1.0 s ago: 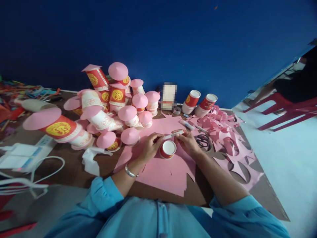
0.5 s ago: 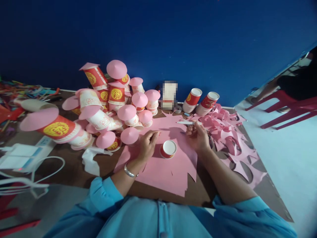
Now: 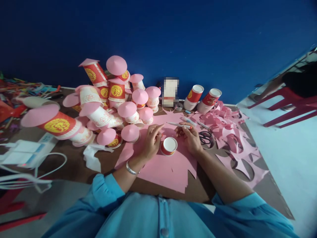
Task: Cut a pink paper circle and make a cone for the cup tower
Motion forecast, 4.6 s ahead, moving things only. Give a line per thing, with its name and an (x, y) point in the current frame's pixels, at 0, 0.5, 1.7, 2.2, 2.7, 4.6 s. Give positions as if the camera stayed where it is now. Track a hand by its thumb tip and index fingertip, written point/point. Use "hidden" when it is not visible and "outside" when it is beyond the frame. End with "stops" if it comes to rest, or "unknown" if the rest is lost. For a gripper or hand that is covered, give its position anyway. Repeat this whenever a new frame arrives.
red paper cup with gold emblem: (169, 146) (172, 151) (158, 128) (158, 125) (161, 128) (163, 129)
white marker with red end: (180, 126) (179, 126) (175, 125) (185, 132) hidden (187, 150)
left hand: (160, 134)/(165, 126) (174, 161)/(176, 137) (160, 136)/(161, 123) (156, 133)/(160, 122) (165, 141)/(162, 126) (163, 143)/(162, 123)
right hand: (183, 126)/(180, 124) (186, 125)/(181, 124) (168, 133)/(169, 120) (180, 130)/(176, 128) unknown

